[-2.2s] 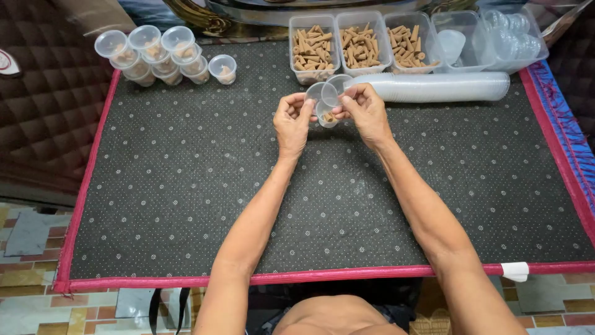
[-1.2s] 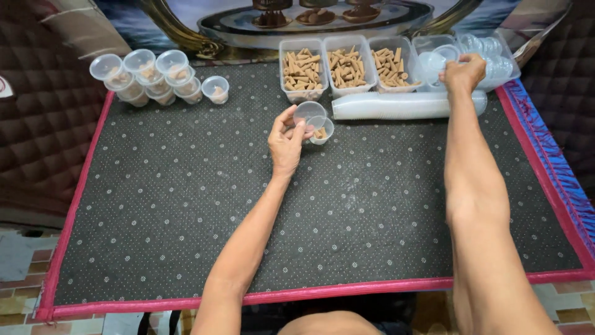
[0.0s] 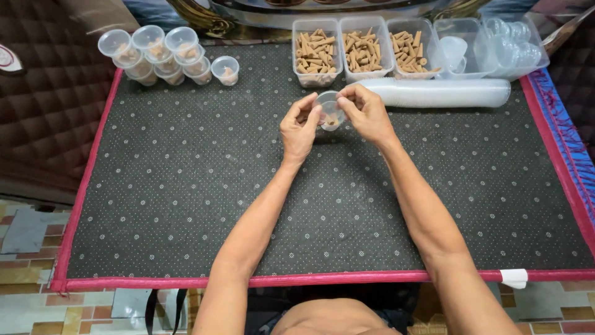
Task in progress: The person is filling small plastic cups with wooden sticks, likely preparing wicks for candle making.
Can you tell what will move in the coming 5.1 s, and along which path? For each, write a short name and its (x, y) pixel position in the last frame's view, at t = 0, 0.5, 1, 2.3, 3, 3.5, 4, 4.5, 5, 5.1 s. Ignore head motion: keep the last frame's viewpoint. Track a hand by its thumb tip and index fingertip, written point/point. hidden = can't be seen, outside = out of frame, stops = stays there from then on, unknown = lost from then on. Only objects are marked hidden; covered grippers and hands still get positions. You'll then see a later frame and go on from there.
left hand: (319, 106)/(314, 92) (324, 109)/(317, 88) (322, 108)/(319, 91) (323, 108)/(313, 84) (325, 110)/(316, 88) (321, 109)/(309, 83) (326, 112)/(313, 85) (328, 113)/(317, 88) (324, 111)/(313, 86) (329, 114)/(320, 89)

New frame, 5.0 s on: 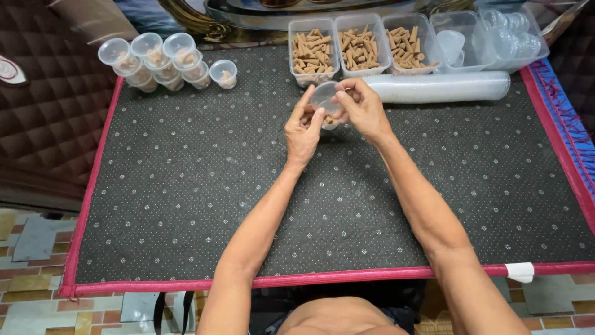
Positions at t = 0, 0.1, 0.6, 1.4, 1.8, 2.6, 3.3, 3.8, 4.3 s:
small clear cup with brown sticks: (329, 121) (329, 121) (329, 121) (329, 121) (329, 121) (329, 121) (329, 121) (329, 121) (318, 101)
clear round plastic lid: (327, 98) (329, 105) (325, 98) (326, 98) (326, 95) (326, 99) (329, 100) (349, 79) (349, 81)
left hand: (321, 110)/(308, 86) (325, 113)/(315, 89) (319, 110)/(307, 86) (321, 110)/(308, 86) (321, 110)/(306, 85) (320, 111)/(307, 87) (323, 112)/(309, 86) (339, 130)/(311, 91) (325, 118)/(304, 87)
right hand: (339, 93)/(337, 85) (336, 92)/(332, 84) (338, 94)/(335, 89) (338, 93)/(335, 88) (340, 92)/(337, 87) (335, 94)/(334, 88) (339, 91)/(338, 89) (361, 80)/(360, 77) (361, 81)/(362, 71)

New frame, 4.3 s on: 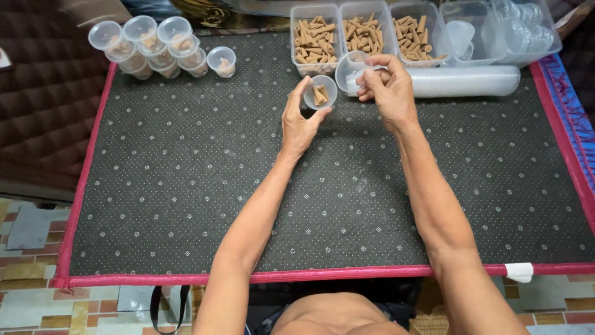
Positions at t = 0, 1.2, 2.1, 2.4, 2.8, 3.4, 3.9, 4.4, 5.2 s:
small clear cup with brown sticks: (321, 93) (318, 91) (323, 89) (320, 89) (323, 86) (318, 92) (311, 106) (317, 112) (322, 109)
clear round plastic lid: (354, 73) (334, 93) (324, 86) (321, 87) (323, 84) (318, 91) (311, 105) (317, 111) (322, 109)
left hand: (328, 110)/(307, 77) (329, 107)/(299, 70) (324, 104)/(309, 70) (318, 101)/(307, 69) (319, 97)/(307, 69) (311, 96)/(304, 73) (296, 90)/(307, 81) (315, 95)/(317, 86) (310, 96)/(316, 83)
right hand: (366, 73)/(367, 62) (341, 90)/(341, 79) (333, 95)/(341, 91) (329, 93)/(333, 78) (324, 98)/(334, 75) (328, 92)/(329, 76) (318, 102)/(318, 87) (327, 96)/(324, 94) (327, 91)/(322, 85)

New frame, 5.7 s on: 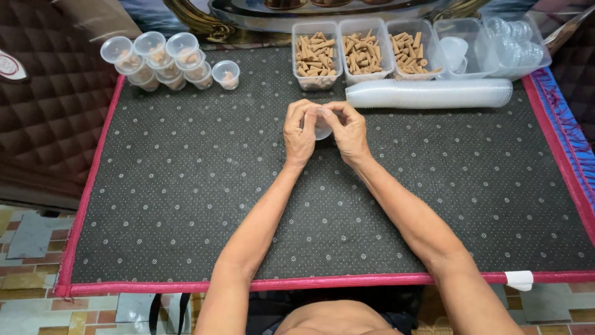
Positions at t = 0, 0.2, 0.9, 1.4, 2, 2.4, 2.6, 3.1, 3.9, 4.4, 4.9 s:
small clear cup with brown sticks: (321, 124) (327, 112) (333, 106) (335, 107) (336, 110) (326, 107) (325, 109) (326, 115) (323, 106) (320, 101) (319, 101)
clear round plastic lid: (321, 124) (327, 111) (333, 105) (335, 106) (336, 109) (326, 107) (325, 108) (326, 114) (323, 105) (320, 99) (319, 98)
left hand: (315, 107)/(320, 105) (323, 110)/(319, 94) (336, 116)/(320, 96) (329, 111)/(322, 91) (332, 110)/(327, 94) (316, 100)/(310, 90) (316, 102)/(314, 93) (323, 105)/(324, 93) (314, 100)/(310, 90) (312, 100)/(303, 87) (317, 104)/(302, 84)
right hand: (323, 109)/(321, 106) (337, 97)/(337, 94) (344, 90)/(340, 82) (343, 91)/(341, 81) (342, 93)/(341, 84) (332, 98)/(333, 89) (332, 99)/(332, 90) (326, 103)/(324, 94) (329, 105)/(337, 96) (321, 112)/(333, 99) (332, 98)/(334, 86)

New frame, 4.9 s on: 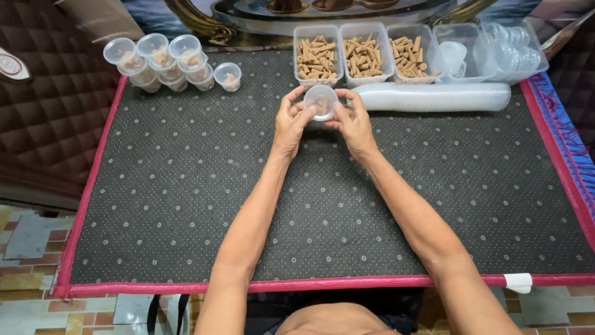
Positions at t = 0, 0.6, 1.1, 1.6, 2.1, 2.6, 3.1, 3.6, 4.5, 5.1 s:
small clear cup with brown sticks: (320, 104) (320, 106) (321, 105) (318, 106) (321, 105) (319, 105) (318, 107) (318, 106) (319, 115) (318, 117)
clear round plastic lid: (320, 101) (320, 103) (321, 102) (318, 104) (321, 102) (319, 102) (318, 105) (318, 104) (319, 112) (318, 115)
left hand: (317, 108)/(303, 87) (317, 109)/(301, 88) (317, 109)/(301, 88) (316, 107)/(299, 87) (315, 107)/(298, 88) (315, 107)/(296, 87) (314, 106)/(295, 87) (313, 105)/(295, 88) (316, 130)/(312, 110) (317, 133)/(309, 116)
right hand: (332, 101)/(334, 89) (335, 100)/(335, 92) (329, 107)/(333, 96) (321, 116)/(332, 101) (329, 104)/(333, 93) (332, 103)/(333, 95) (320, 118)/(330, 101) (327, 107)/(332, 94) (319, 129)/(327, 108) (317, 133)/(323, 115)

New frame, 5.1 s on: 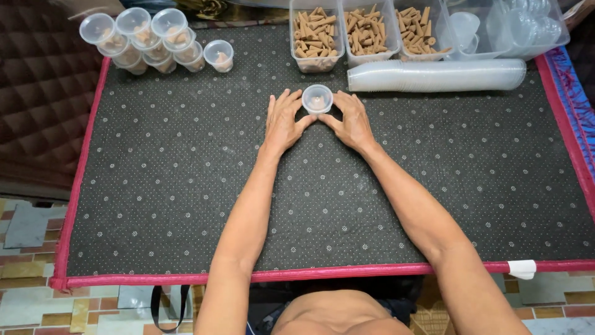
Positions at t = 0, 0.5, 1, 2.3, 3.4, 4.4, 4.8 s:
small clear cup with brown sticks: (317, 100) (317, 100) (298, 96) (206, 49) (214, 50) stops
clear round plastic lid: (317, 99) (317, 99) (298, 93) (203, 41) (212, 45) stops
left hand: (317, 118)/(308, 99) (317, 118)/(309, 100) (300, 112)/(292, 95) (216, 67)/(201, 52) (278, 109)/(274, 103) (315, 120)/(314, 112) (316, 119)/(314, 112)
right hand: (316, 118)/(323, 98) (317, 118)/(323, 98) (299, 112)/(305, 94) (222, 64)/(222, 47) (290, 123)/(287, 113) (333, 122)/(333, 114) (333, 122)/(333, 113)

